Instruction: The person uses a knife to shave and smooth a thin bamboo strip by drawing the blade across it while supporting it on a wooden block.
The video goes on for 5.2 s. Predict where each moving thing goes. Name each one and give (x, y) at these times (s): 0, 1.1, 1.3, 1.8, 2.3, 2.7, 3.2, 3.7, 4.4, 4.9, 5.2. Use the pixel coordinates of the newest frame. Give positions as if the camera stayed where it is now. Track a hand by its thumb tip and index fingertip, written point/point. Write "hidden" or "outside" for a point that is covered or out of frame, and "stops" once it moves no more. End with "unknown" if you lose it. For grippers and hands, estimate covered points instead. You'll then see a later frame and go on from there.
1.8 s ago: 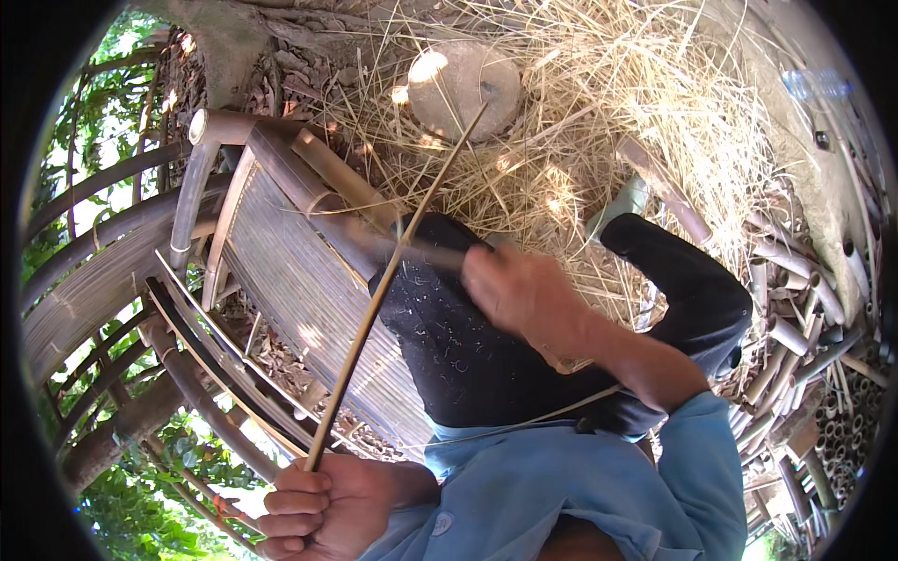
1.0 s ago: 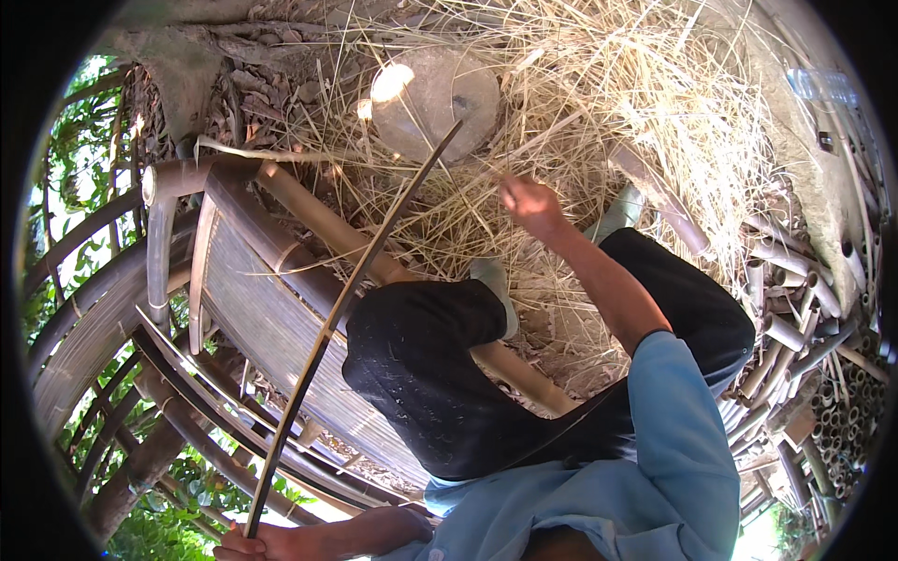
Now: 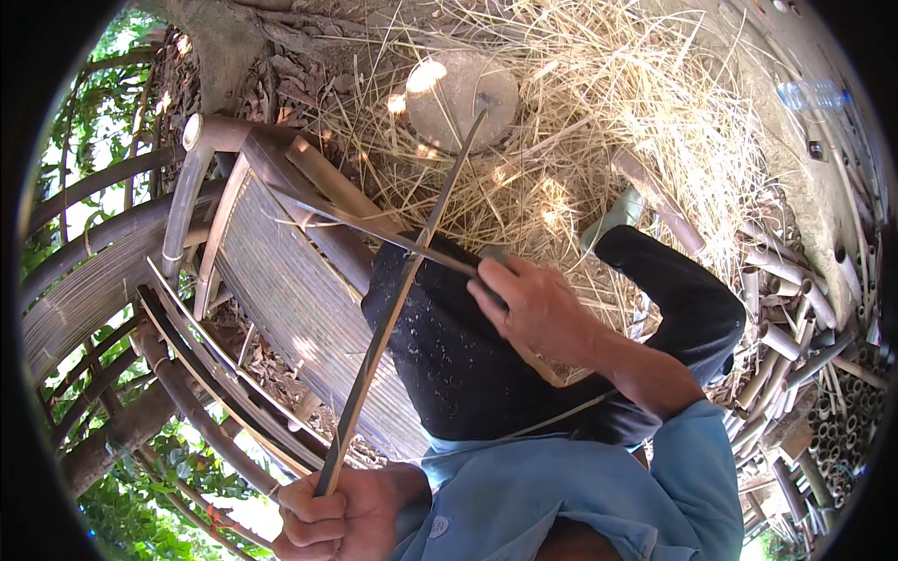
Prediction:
large knife with black handle: (428, 254) (495, 132) (506, 131) (535, 110) (508, 127) (510, 113) (492, 102) (493, 108) (491, 94) (578, 21) (605, 66)
thin bamboo strip: (398, 299) (376, 250) (351, 264) (362, 303) (380, 190) (417, 175) (434, 189) (433, 198) (424, 202) hidden (172, 465)
left hand: outside outside (167, 530)/(181, 511) outside/(133, 527) (139, 513)/(146, 431) (127, 434)/(196, 350) (164, 381)/(233, 305) (170, 374)/(225, 302) (121, 508)/(132, 416) unknown
right hand: (473, 300)/(483, 289) (519, 165)/(526, 160) (513, 161)/(524, 169) (508, 142)/(520, 149) (526, 172)/(533, 157) (528, 150)/(533, 134) (508, 135)/(522, 127) (512, 142)/(523, 135) (513, 136)/(534, 127) (589, 92)/(616, 93) (594, 139)/(616, 152)

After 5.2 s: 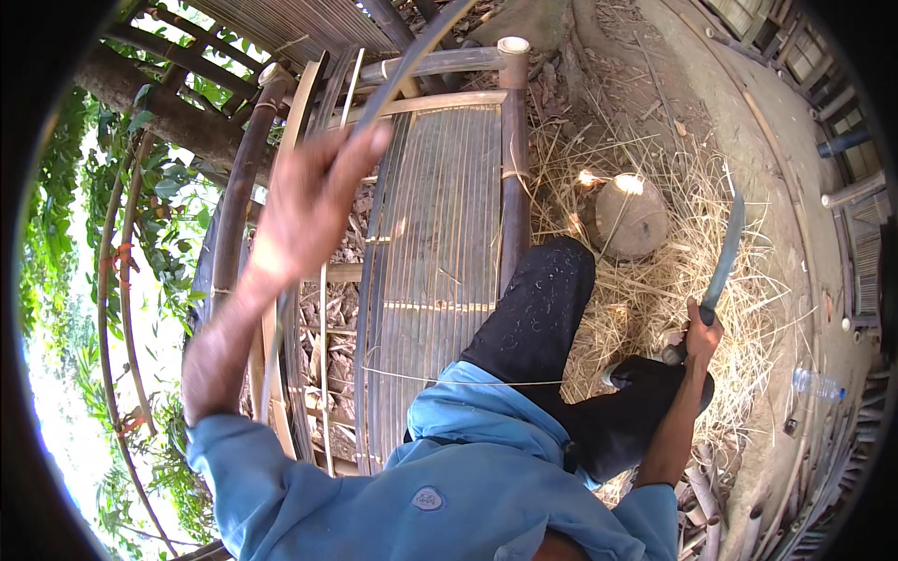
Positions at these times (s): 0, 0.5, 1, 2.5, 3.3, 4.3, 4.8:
large knife with black handle: (723, 266) (672, 210) (600, 152) (651, 250) (639, 248) (637, 245) (631, 247)
thin bamboo strip: (358, 129) (263, 200) (167, 284) (353, 244) (324, 253) (333, 253) (336, 278)
left hand: (375, 142)/(357, 178) (255, 284)/(262, 322) (75, 426)/(63, 374) (365, 329)/(362, 318) (346, 319)/(343, 308) (357, 318)/(366, 318) (348, 301)/(345, 296)
right hand: (689, 296)/(691, 312) (646, 235)/(650, 246) (574, 198)/(582, 211) (626, 278)/(627, 289) (617, 275)/(618, 288) stops

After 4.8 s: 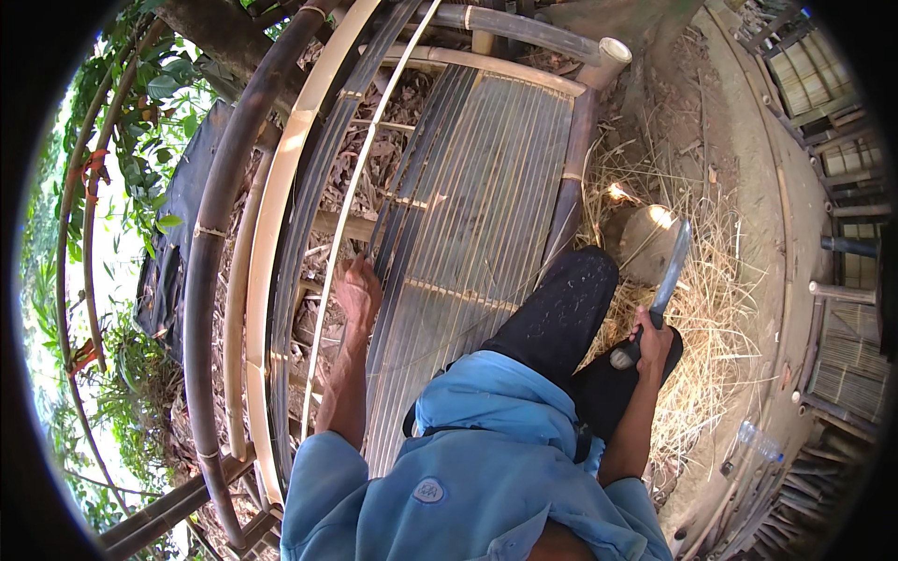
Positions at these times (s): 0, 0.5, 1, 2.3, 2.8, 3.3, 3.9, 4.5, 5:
large knife with black handle: (665, 289) (665, 291) (661, 297) (676, 301) (717, 304) (743, 291) (719, 318) (684, 310) (670, 280)
thin bamboo strip: (382, 241) (394, 230) (443, 217) (443, 217) (443, 217) (443, 217) hidden hidden hidden
thin bamboo strip: (342, 217) (342, 217) (342, 217) (400, 161) (426, 96) (447, 52) (699, 276) (689, 245) (685, 249)
left hand: (369, 258)/(363, 251) (387, 259)/(378, 243) (500, 297)/(491, 291) (321, 241)/(323, 258) unknown
right hand: (642, 305)/(640, 318) (640, 307)/(638, 319) (636, 318)/(634, 328) (649, 318)/(644, 329) (682, 318)/(678, 327) (722, 298)/(701, 293) (690, 302)/(692, 314) (662, 325)/(672, 327) (657, 299)/(663, 304)

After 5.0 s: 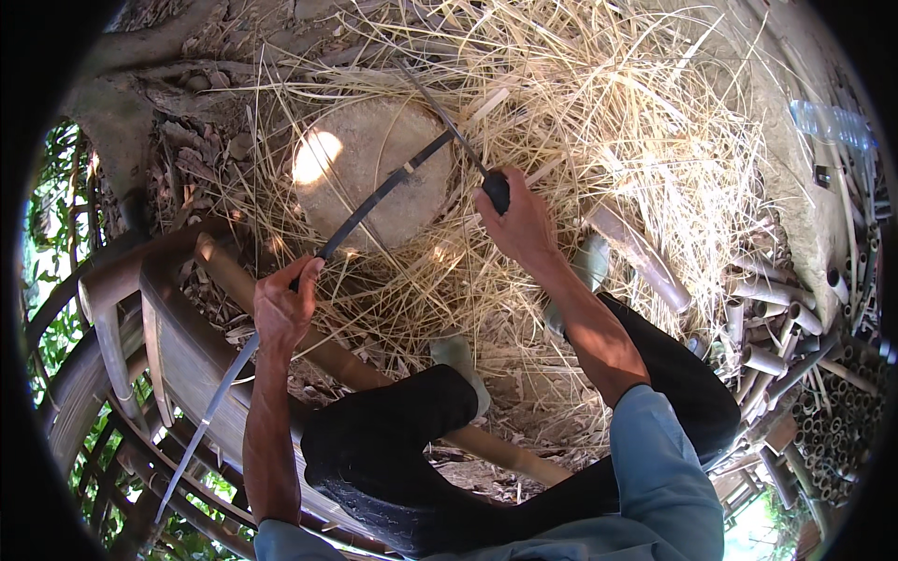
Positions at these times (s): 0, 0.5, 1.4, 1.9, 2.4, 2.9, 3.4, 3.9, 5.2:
large knife with black handle: (460, 140) (445, 151) (456, 128) (446, 127) (489, 97) (500, 92) (460, 169) (469, 180) (429, 192)
thin bamboo strip: (288, 292) (298, 296) (266, 257) (259, 255) (255, 247) (258, 244) (247, 285) (259, 271) hidden
left hand: (319, 261)/(311, 262) (326, 274)/(320, 273) (305, 225)/(300, 229) (298, 223)/(295, 230) (281, 227)/(290, 225) (295, 222)/(296, 220) (307, 241)/(299, 243) (166, 335)/(182, 335) unknown
right hand: (479, 195)/(499, 174) (459, 199)/(480, 181) (470, 182)/(489, 166) (459, 183)/(482, 170) (460, 182)/(490, 155) (469, 179)/(497, 165) (466, 212)/(487, 196) (475, 230)/(493, 212) (450, 234)/(468, 214)

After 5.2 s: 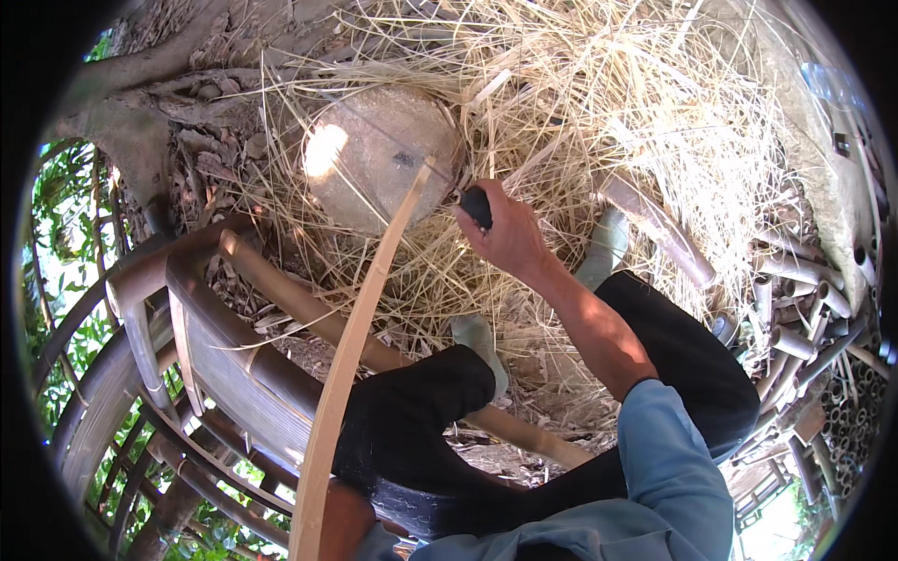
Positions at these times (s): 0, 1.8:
large knife with black handle: (438, 171) (421, 268)
right hand: (460, 211)/(478, 190) (443, 309)/(459, 271)

